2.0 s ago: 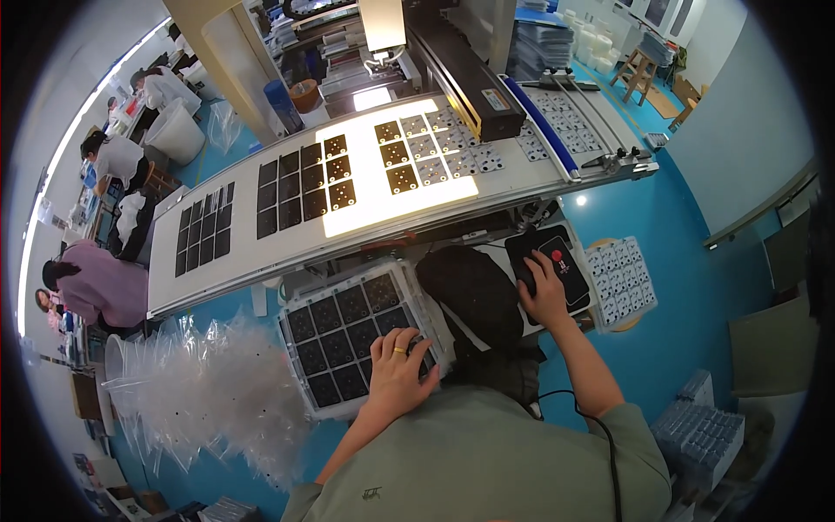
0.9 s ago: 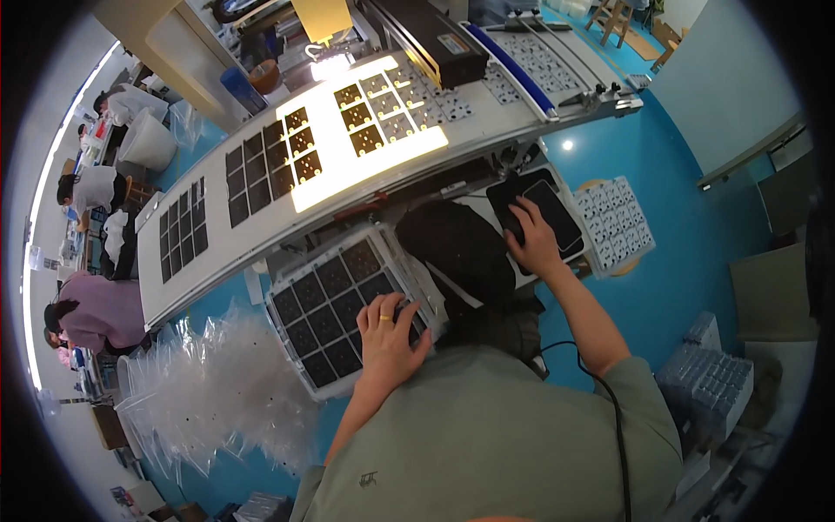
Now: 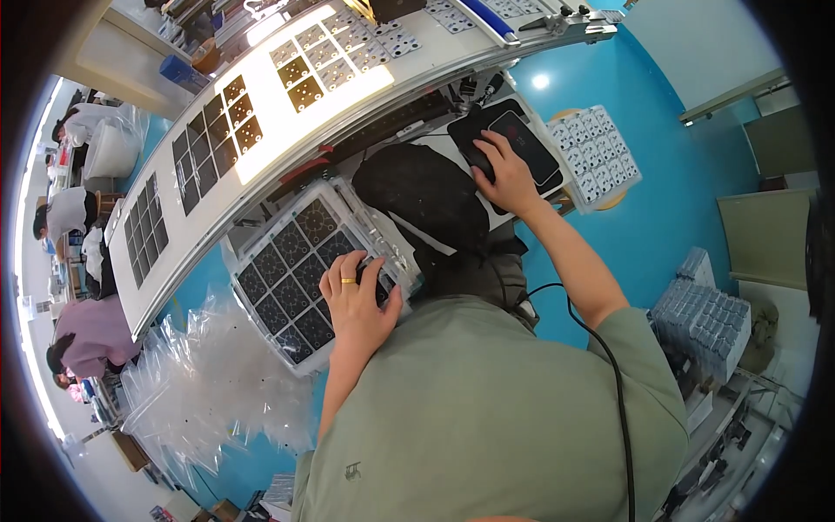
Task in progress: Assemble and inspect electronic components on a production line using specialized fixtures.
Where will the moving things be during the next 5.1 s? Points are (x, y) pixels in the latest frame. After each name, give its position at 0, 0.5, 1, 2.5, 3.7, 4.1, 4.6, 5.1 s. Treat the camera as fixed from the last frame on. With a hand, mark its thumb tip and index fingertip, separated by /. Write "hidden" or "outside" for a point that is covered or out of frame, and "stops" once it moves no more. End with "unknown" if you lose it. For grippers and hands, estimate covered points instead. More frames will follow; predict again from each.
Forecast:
black waist bag with straps: (423, 196) (423, 196) (423, 196) (423, 196) (419, 182) (434, 192) (453, 206) (440, 204)
black computer mouse: (481, 157) (481, 158) (479, 157) (479, 160) (494, 168) stops
right hand: (481, 170)/(482, 143) (482, 169)/(482, 142) (480, 170)/(480, 141) (482, 169)/(483, 141) (473, 270)/(485, 259) (481, 270)/(498, 266) (504, 253)/(510, 261) (498, 258)/(479, 249)

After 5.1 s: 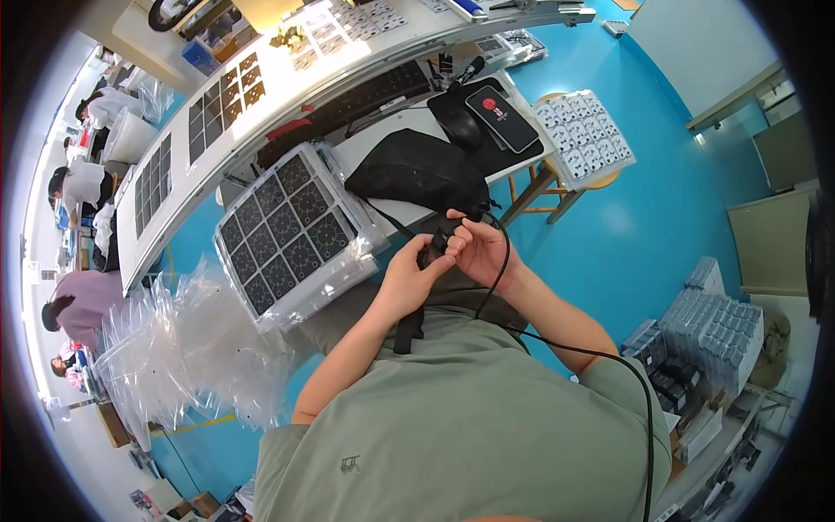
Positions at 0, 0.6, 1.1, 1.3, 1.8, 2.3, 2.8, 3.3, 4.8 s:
black waist bag with straps: (417, 172) (424, 170) (419, 175) (407, 155) (396, 171) (377, 189) (377, 186) (379, 184) (543, 259)
left hand: (454, 260)/(445, 250) (425, 239)/(419, 229) (420, 240)/(412, 226) (421, 210)/(414, 193) (376, 206)/(364, 197) (374, 215)/(360, 203) (372, 207)/(360, 197) (376, 207)/(364, 196) (519, 217)/(526, 194)
right hand: (471, 221)/(452, 213) (530, 222)/(499, 235) (498, 249)/(493, 208) (431, 216)/(411, 177) (451, 120)/(447, 106) (460, 141)/(455, 121) (458, 136)/(452, 116) (458, 139)/(452, 119) (536, 132)/(520, 118)

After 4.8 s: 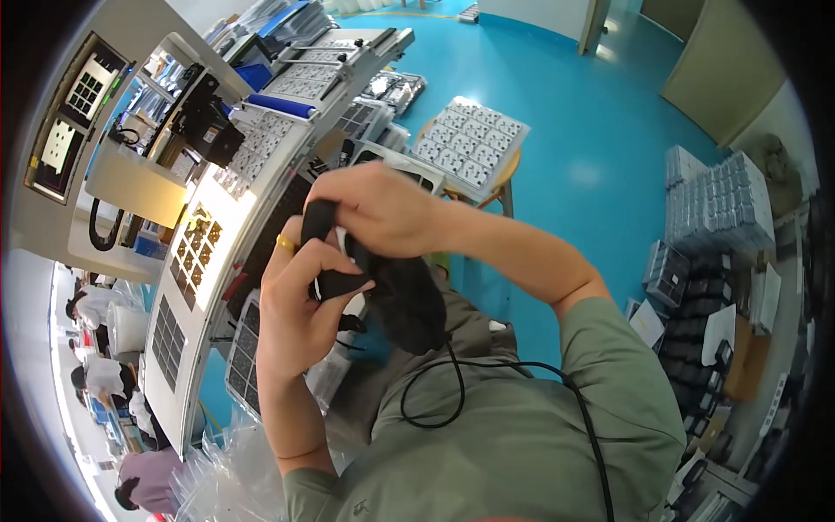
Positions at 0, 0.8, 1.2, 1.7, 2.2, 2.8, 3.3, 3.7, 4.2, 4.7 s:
black waist bag with straps: (404, 298) (564, 252) (525, 252) (516, 250) (524, 253) (510, 260) (504, 255) (506, 254) (500, 256) (497, 254)
left hand: (360, 280)/(344, 265) (473, 213)/(465, 204) (469, 232)/(461, 235) (464, 243)/(470, 236) (469, 245)/(477, 232) (471, 217)/(480, 231) (458, 200)/(471, 209) (462, 192)/(475, 200) (477, 211)/(486, 204) (505, 206)/(507, 211)
right hand: (336, 211)/(317, 212) (622, 131)/(624, 160) (559, 162)/(558, 185) (548, 180)/(536, 176) (560, 181)/(548, 178) (527, 199)/(537, 204) (511, 198)/(519, 207) (514, 185)/(518, 207) (510, 189)/(506, 197) (512, 189)/(501, 181)

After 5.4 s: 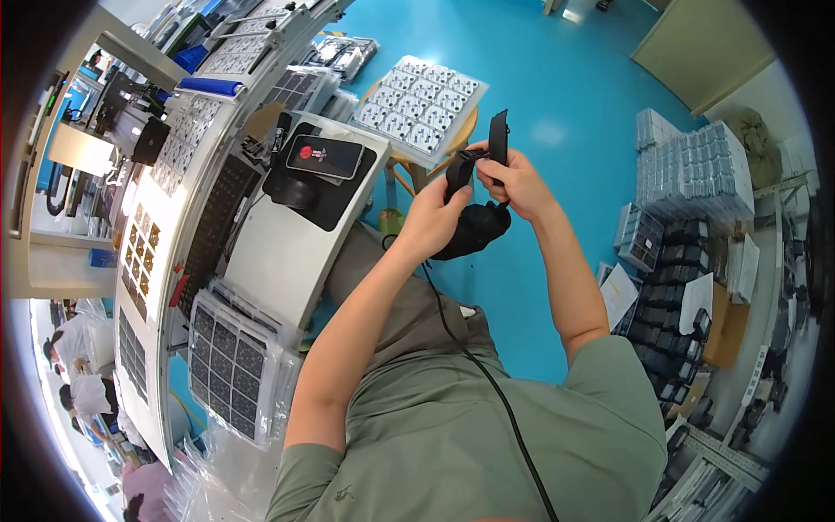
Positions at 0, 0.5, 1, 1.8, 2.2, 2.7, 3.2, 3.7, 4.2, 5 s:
black waist bag with straps: (472, 228) (476, 208) (463, 178) (482, 173) (488, 169) (486, 168) (482, 171) (483, 168) (486, 165) (470, 72)
left hand: (474, 191)/(472, 194) (401, 125)/(405, 141) (375, 96)/(375, 109) (363, 105)/(366, 109) (348, 114)/(354, 116) (348, 138)/(346, 140) (361, 125)/(368, 133) (367, 131)/(370, 135) (371, 109)/(375, 117) (400, 100)/(407, 108)
right hand: (483, 160)/(472, 154) (529, 118)/(513, 133) (525, 93)/(505, 100) (506, 85)/(510, 98) (524, 81)/(520, 95) (496, 91)/(502, 106) (486, 98)/(490, 117) (490, 99)/(491, 118) (512, 83)/(497, 110) (482, 76)/(475, 87)

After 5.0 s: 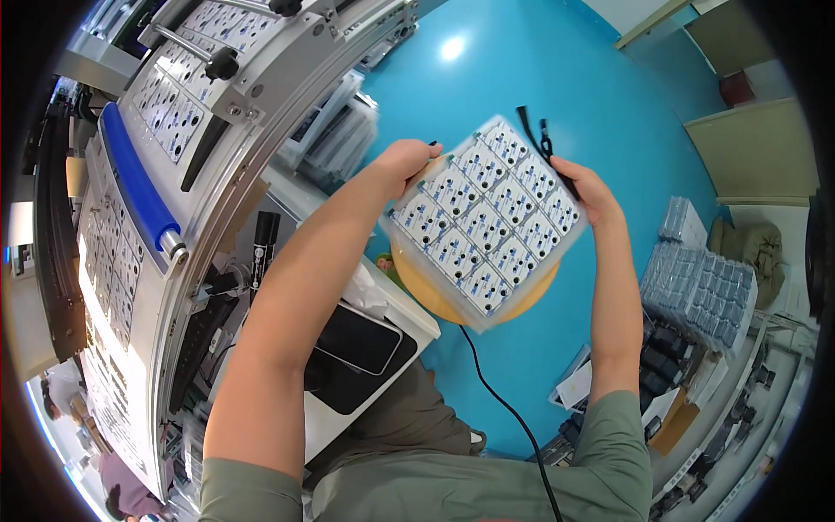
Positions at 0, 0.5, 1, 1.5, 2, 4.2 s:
black waist bag with straps: (548, 146) (456, 145) (468, 142) (479, 139) (559, 266) (469, 335)
clear tray stack of white circuit panels: (485, 219) (484, 220) (481, 224) (487, 229) (491, 226) (520, 260)
round wooden stool: (476, 239) (475, 240) (473, 247) (479, 251) (481, 246) (505, 256)
left hand: (441, 155)/(446, 167) (467, 168)/(464, 178) (473, 176)/(470, 188) (474, 173)/(459, 182) (419, 188)/(410, 198) (413, 232)/(395, 229)
right hand: (560, 156)/(545, 164) (521, 165)/(511, 173) (508, 159)/(497, 167) (518, 164)/(505, 166) (568, 224)/(557, 224) (567, 319)/(547, 315)

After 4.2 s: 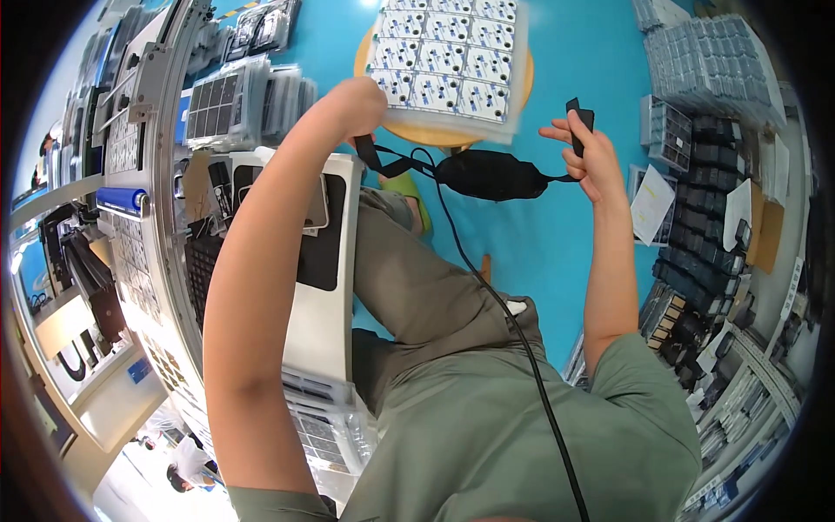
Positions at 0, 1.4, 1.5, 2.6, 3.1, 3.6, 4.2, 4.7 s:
black waist bag with straps: (491, 175) (531, 323) (535, 320) (508, 367) (487, 409) (487, 441) (478, 433) (457, 458)
left hand: (381, 110)/(367, 119) (540, 267)/(548, 229) (544, 264)/(546, 240) (559, 323)/(555, 321) outside (523, 455)/(500, 412) (513, 416)/(481, 417) (448, 474)/(437, 439)
right hand: (577, 112)/(560, 124) (576, 231)/(567, 235) (583, 229)/(575, 234) (563, 307)/(550, 243) (514, 271)/(498, 257) (521, 408)/(504, 338) (491, 395)/(477, 336) (466, 427)/(459, 402)

